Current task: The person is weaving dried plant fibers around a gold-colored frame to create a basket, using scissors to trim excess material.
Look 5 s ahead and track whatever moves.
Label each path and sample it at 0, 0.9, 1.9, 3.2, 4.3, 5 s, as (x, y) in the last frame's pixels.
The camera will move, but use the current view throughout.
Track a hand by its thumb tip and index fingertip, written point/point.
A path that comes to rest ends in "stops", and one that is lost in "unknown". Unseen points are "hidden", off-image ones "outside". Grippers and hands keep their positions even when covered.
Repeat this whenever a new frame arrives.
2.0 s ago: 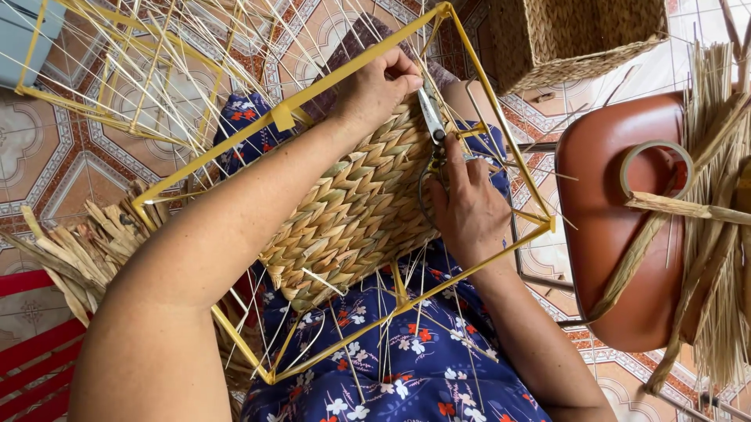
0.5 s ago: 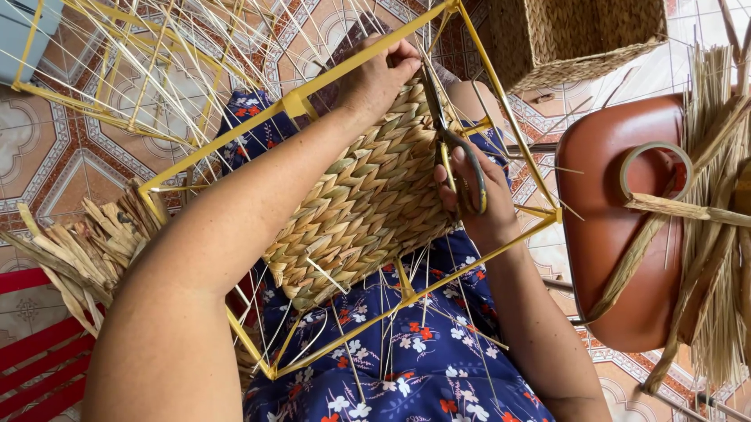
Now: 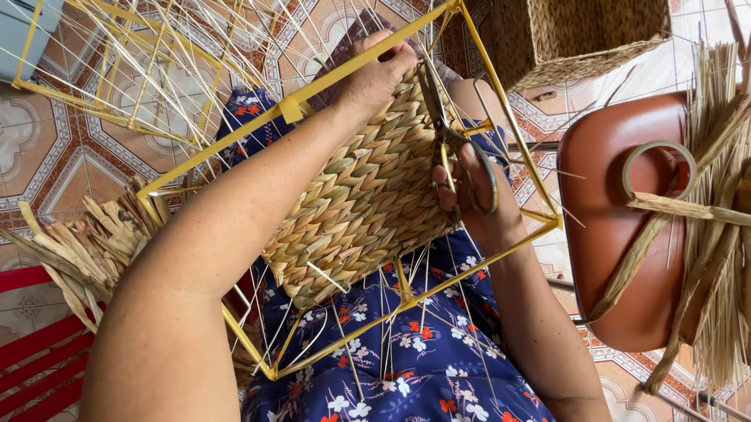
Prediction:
gold wire basket frame with woven base: (361, 199) (369, 195) (357, 193) (353, 182) (368, 185) (369, 176)
metal scissors: (444, 135) (454, 177) (435, 169) (402, 186) (378, 186) (363, 193)
left hand: (410, 56)/(406, 67) (392, 127)/(387, 115) (383, 84)/(383, 60) (164, 115)/(143, 109) (319, 145)/(318, 132) (294, 153)/(296, 158)
right hand: (471, 148)/(448, 153) (448, 226)/(464, 174) (443, 209)/(448, 163) (420, 227)/(411, 176) (400, 223)/(383, 177) (389, 232)/(366, 187)

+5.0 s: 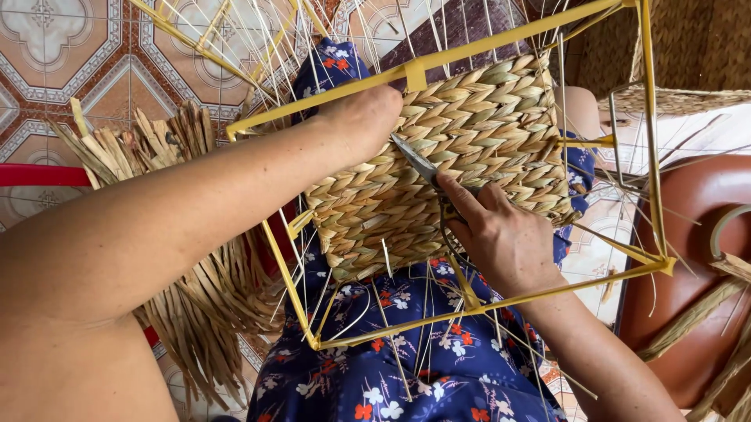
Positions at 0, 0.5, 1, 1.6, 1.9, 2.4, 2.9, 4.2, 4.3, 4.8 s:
gold wire basket frame with woven base: (437, 166) (439, 167) (436, 171) (421, 171) (421, 171) (421, 171) (422, 172) (425, 175) (427, 173) (424, 168)
metal scissors: (435, 179) (428, 174) (431, 177) (433, 189) (418, 193) (427, 189) (425, 191) (427, 188) (436, 201) (423, 208)
left hand: (374, 120)/(374, 126) (386, 134)/(374, 125) (358, 130)/(359, 131) (283, 140)/(268, 137) (111, 119)/(102, 110) (255, 192)/(266, 185) (326, 166)/(316, 160) (342, 173)/(327, 164) (347, 195)/(334, 180) (352, 180)/(340, 177)
right hand: (447, 226)/(441, 174) (436, 217)/(429, 167) (445, 220)/(441, 170) (452, 230)/(439, 181) (438, 232)/(424, 187) (448, 231)/(437, 181) (448, 231)/(432, 180) (439, 230)/(426, 183) (453, 235)/(441, 186) (448, 245)/(426, 196)

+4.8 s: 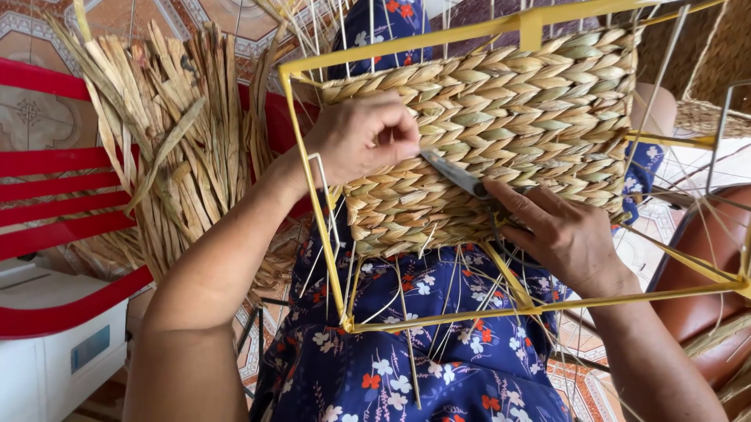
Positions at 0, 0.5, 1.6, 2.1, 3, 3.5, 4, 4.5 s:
gold wire basket frame with woven base: (487, 147) (491, 135) (487, 130) (490, 133) (502, 141) (508, 142) (490, 140) (485, 136)
metal scissors: (481, 190) (510, 197) (401, 195) (420, 194) (515, 213) (504, 212) (561, 218) (545, 212)
left hand: (412, 150)/(398, 145) (307, 190)/(296, 185) (354, 202)/(333, 205) (299, 189)/(292, 187) (411, 211)/(415, 185) (449, 190)/(438, 184) (481, 188)/(478, 168) (496, 161)/(490, 159)
right hand: (500, 232)/(490, 179) (529, 229)/(531, 180) (440, 201)/(395, 178) (462, 220)/(431, 184) (539, 245)/(530, 195) (535, 248)/(516, 198) (570, 263)/(577, 211) (555, 258)/(560, 206)

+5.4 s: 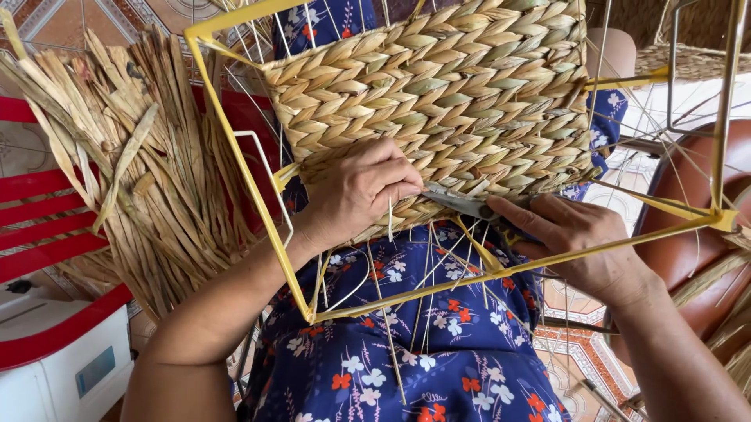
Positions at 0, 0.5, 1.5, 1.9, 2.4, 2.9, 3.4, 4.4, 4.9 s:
gold wire basket frame with woven base: (434, 117) (436, 119) (447, 113) (448, 95) (454, 110) (451, 106) (457, 107) (458, 101) (456, 101)
metal scissors: (486, 211) (483, 219) (584, 184) (591, 148) (473, 205) (479, 214) (480, 214) (447, 193) (446, 192)
left hand: (420, 195)/(414, 186) (412, 195)/(406, 188) (292, 196)/(285, 184) (322, 135)/(296, 112) (332, 181)/(321, 173) (385, 198)/(377, 176) (381, 180)/(367, 177) (387, 176)/(377, 169) (390, 174)/(380, 166)
right hand: (513, 240)/(494, 196) (507, 251)/(492, 203) (560, 207)/(604, 155) (563, 180)/(613, 130) (494, 241)/(487, 189) (503, 251)/(487, 205) (509, 250)/(489, 203) (476, 223)/(443, 176) (483, 226)/(441, 178)

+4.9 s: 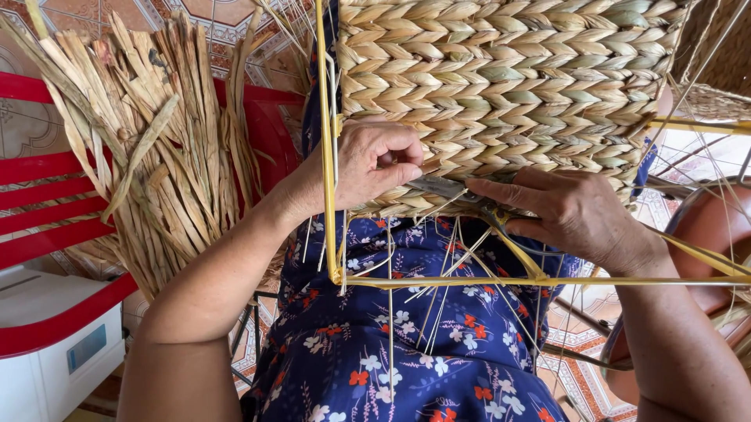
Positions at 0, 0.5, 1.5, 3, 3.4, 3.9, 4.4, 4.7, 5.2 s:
gold wire basket frame with woven base: (499, 103) (500, 111) (498, 113) (505, 108) (510, 114) (492, 117) (489, 105) stops
metal scissors: (472, 195) (494, 184) (461, 196) (476, 209) (510, 211) (573, 246) (582, 254) (566, 261) (572, 255)
left hand: (420, 172)/(411, 163) (363, 182)/(356, 169) (378, 193)/(368, 188) (410, 203)/(396, 196) (407, 186)/(398, 185) (468, 204)/(466, 189) (512, 174)/(507, 168) (505, 188)/(515, 192) (512, 210)/(512, 197)
right hand: (504, 231)/(470, 181) (523, 219)/(502, 171) (503, 223)/(467, 184) (515, 243)/(480, 198) (526, 254)/(512, 209) (570, 281)/(583, 241) (569, 290)/(589, 247) (564, 301)/(574, 256) (567, 291)/(580, 247)

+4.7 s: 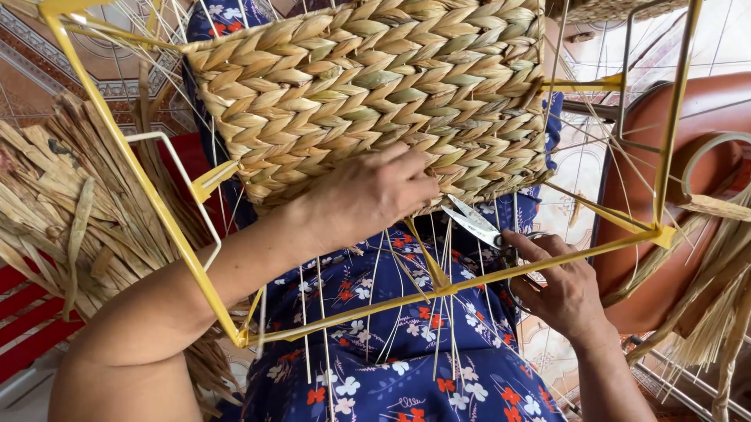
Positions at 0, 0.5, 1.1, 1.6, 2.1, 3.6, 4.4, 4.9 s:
gold wire basket frame with woven base: (378, 111) (380, 113) (384, 117) (384, 115) (389, 112) (380, 106) (409, 68) (423, 75)
metal scissors: (499, 240) (497, 235) (495, 235) (494, 228) (500, 233) (685, 244) stops
left hand: (417, 186)/(426, 187) (434, 204)/(429, 192) (444, 198)/(433, 189) (447, 193)/(434, 183) (450, 180)/(436, 177) (203, 201)/(141, 99) (214, 247)/(109, 153) (231, 241)/(157, 164)
right hand: (517, 277)/(511, 233) (514, 268)/(508, 223) (510, 271)/(502, 223) (507, 261)/(497, 216) (512, 260)/(506, 224) (507, 276)/(484, 261) (450, 164)/(441, 147) (447, 168)/(436, 151)

